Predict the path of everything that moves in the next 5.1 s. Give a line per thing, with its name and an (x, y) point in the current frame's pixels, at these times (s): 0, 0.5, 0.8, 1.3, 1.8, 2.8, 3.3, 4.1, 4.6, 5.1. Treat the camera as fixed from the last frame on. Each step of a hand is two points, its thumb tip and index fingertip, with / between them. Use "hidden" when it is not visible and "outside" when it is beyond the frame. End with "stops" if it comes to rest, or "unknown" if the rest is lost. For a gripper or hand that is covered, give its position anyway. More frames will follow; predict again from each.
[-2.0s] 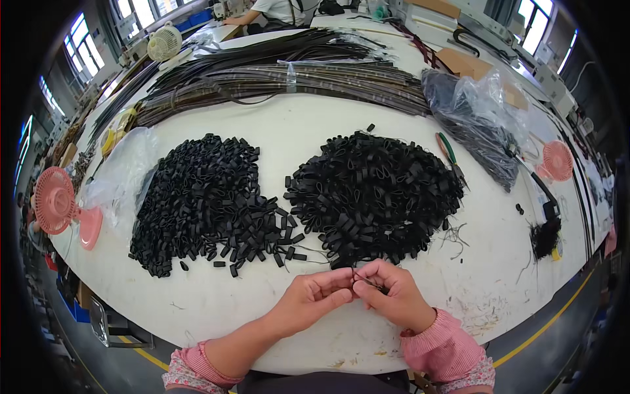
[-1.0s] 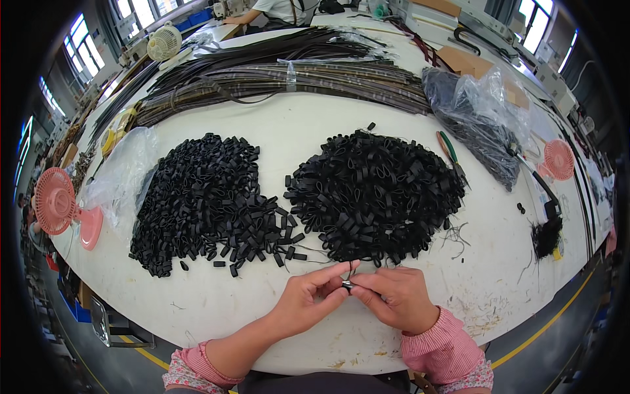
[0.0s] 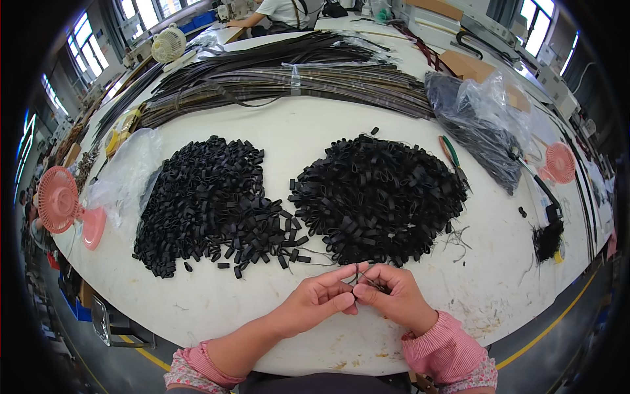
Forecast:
black thread snips: (374, 286) (372, 285) (358, 287) (365, 286) (363, 280) (363, 278) (364, 278) (355, 296) (383, 267) (373, 282)
small black belt loop: (353, 293) (347, 282) (350, 289) (306, 254) (310, 258) (310, 258) (310, 258) hidden hidden hidden
left hand: (352, 296)/(364, 263) (347, 291)/(355, 255) (348, 294)/(359, 257) (309, 259)/(318, 238) (295, 260)/(304, 246) (283, 281)/(295, 266) (310, 314)/(319, 285) (309, 257)/(318, 251) (330, 307)/(341, 294) (329, 276)/(331, 245)
right hand: (360, 290)/(356, 286) (361, 290)/(364, 276) (361, 293)/(362, 282) (358, 289)/(359, 262) (371, 283)/(370, 272) (367, 278)/(369, 271) (367, 278)/(368, 271) (363, 299)/(359, 289) (383, 270)/(382, 261) (378, 287)/(381, 277)

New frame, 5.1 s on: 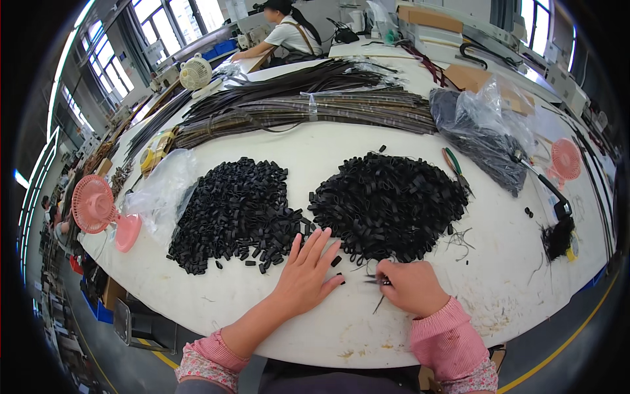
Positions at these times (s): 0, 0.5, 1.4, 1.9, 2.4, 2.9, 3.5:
black thread snips: (380, 280) (385, 266) (389, 263) (392, 261) (370, 278) (367, 282) (381, 279)
left hand: (340, 273)/(342, 246) (295, 239)/(297, 232) (360, 279)/(361, 272) (357, 283)/(365, 263) (358, 286)/(366, 258) (361, 289)/(368, 262) (352, 281)/(366, 259)
right hand: (385, 285)/(387, 275) (391, 271)/(391, 263) (393, 269)/(395, 259) (388, 268)/(390, 253) (373, 285)/(371, 272) stops

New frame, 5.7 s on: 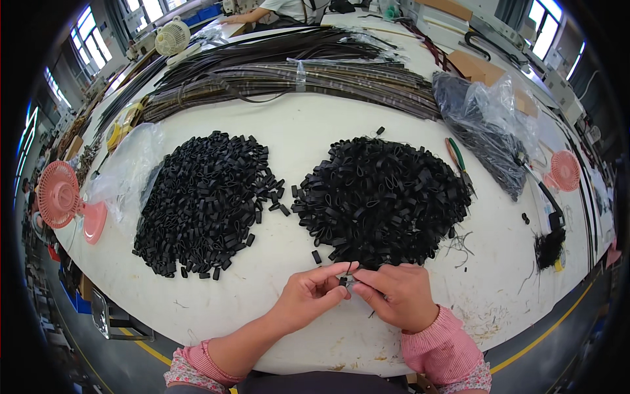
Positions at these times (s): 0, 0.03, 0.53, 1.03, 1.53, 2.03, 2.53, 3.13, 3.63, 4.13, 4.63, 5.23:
black thread snips: (356, 283) (357, 283) (375, 277) (369, 285) (374, 263) (377, 280) (381, 275) (356, 282) (360, 281) (378, 281) (368, 281) (371, 274)
small black belt loop: (344, 282) (344, 282) (343, 282) (342, 287) (290, 245) (278, 255) stops
small black belt loop: hidden hidden hidden hidden hidden (359, 272) (347, 277) (346, 278) (346, 280) (352, 281) (343, 285) (278, 241)
left hand: (346, 291)/(356, 263) (347, 292)/(356, 263) (344, 289)/(355, 259) (336, 287)/(357, 259) (292, 251)/(298, 226) (349, 283)/(358, 274) (344, 281)/(350, 275) (348, 291)/(353, 258) (349, 291)/(353, 258) (351, 291)/(356, 256) (340, 280)/(356, 256) (280, 239)/(286, 223)
right hand: (361, 287)/(362, 277) (360, 287)/(362, 277) (364, 282)/(365, 271) (357, 287)/(356, 276) (365, 266)/(373, 247) (363, 282)/(368, 271) (368, 284)/(375, 266) (359, 288)/(362, 277) (360, 287)/(363, 275) (364, 283)/(367, 268) (359, 287)/(360, 275) (362, 278)/(370, 257)

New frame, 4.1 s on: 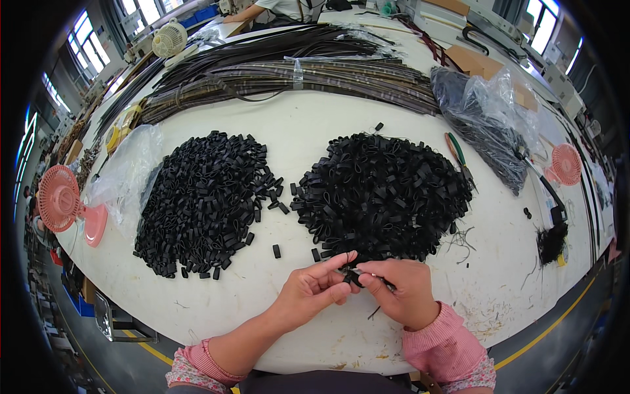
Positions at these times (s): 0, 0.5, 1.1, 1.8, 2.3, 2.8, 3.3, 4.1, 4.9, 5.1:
black thread snips: (377, 279) (367, 279) (370, 271) (367, 286) (380, 278) (354, 279) (353, 279) (368, 284) (372, 272) (366, 273)
small black belt loop: (351, 279) (342, 283) (276, 240) (278, 232) stops
small black belt loop: hidden hidden hidden (347, 279) (352, 284) (344, 278) (345, 278) (341, 286) (270, 230) (254, 230)
left hand: (350, 289)/(355, 253) (339, 278)/(355, 254) (278, 238)/(283, 221) (345, 287)/(353, 268) (341, 286)/(358, 269) (345, 285)/(353, 260) (347, 288)/(356, 260) (338, 283)/(358, 258) (263, 235)/(260, 209) (304, 253)/(314, 241)
right hand: (363, 281)/(366, 265) (358, 285)/(359, 273) (362, 275)/(369, 254) (355, 289)/(357, 278) (365, 283)/(370, 266) (358, 286)/(359, 274) (360, 285)/(359, 274) (358, 286)/(356, 275) (364, 277)/(370, 259) (369, 277)/(371, 262)

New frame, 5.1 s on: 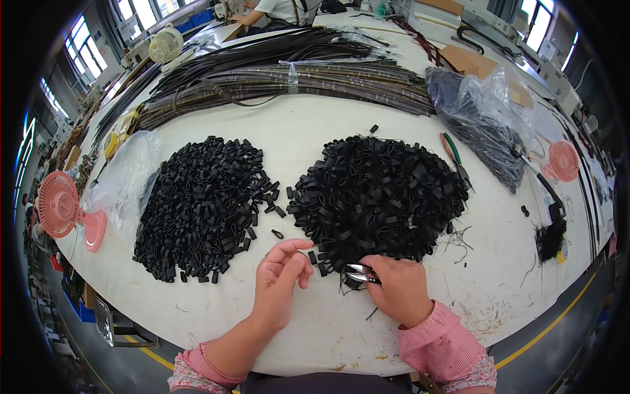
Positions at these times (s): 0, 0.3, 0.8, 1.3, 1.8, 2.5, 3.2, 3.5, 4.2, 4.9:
black thread snips: (364, 274) (371, 285) (374, 277) (357, 279) (356, 278) (356, 284) (356, 270) (375, 288) (380, 278) (356, 283)
small black belt loop: hidden (353, 279) (335, 280) (344, 277) (345, 280) (343, 290) (282, 266) stops
small black belt loop: hidden hidden hidden hidden hidden hidden hidden hidden (364, 267) (346, 281)
left hand: (302, 256)/(312, 243) (344, 286)/(353, 275) (332, 278)/(341, 267) (344, 291)/(350, 261) (347, 293)/(353, 262) (339, 288)/(358, 263) (317, 270)/(325, 257) (361, 283)/(372, 275) (361, 275)/(369, 248) (348, 292)/(350, 254)
right hand: (368, 278)/(369, 264) (354, 291)/(362, 280) (358, 287)/(364, 265) (359, 287)/(361, 274) (360, 283)/(361, 273) (358, 288)/(357, 280) (359, 276)/(360, 260) (366, 289)/(371, 273) (373, 277)/(373, 261) (363, 289)/(363, 277)

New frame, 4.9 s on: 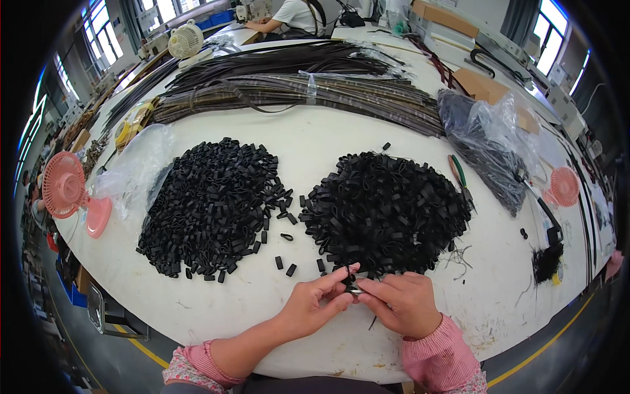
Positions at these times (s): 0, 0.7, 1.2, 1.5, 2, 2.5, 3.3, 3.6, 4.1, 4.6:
black thread snips: (359, 292) (356, 292) (374, 288) (368, 293) (377, 278) (367, 288) (376, 291) (369, 291) (359, 289) (355, 291)
small black belt loop: (349, 289) (349, 290) (345, 291) (347, 296) (288, 246) (259, 252) stops
left hand: (351, 300)/(356, 264) (350, 302)/(359, 267) (345, 294)/(359, 262) (345, 297)/(361, 266) (296, 256)/(303, 232) (333, 281)/(344, 275) (343, 288)/(350, 277) (347, 296)/(350, 266) (349, 300)/(352, 269) (349, 301)/(352, 271)
right hand: (366, 298)/(367, 285) (362, 298)/(361, 286) (366, 292)/(367, 279) (362, 297)/(360, 286) (363, 284)/(372, 268) (366, 291)/(371, 278) (361, 300)/(366, 281) (365, 297)/(368, 284) (363, 295)/(364, 285) (362, 296)/(362, 287)

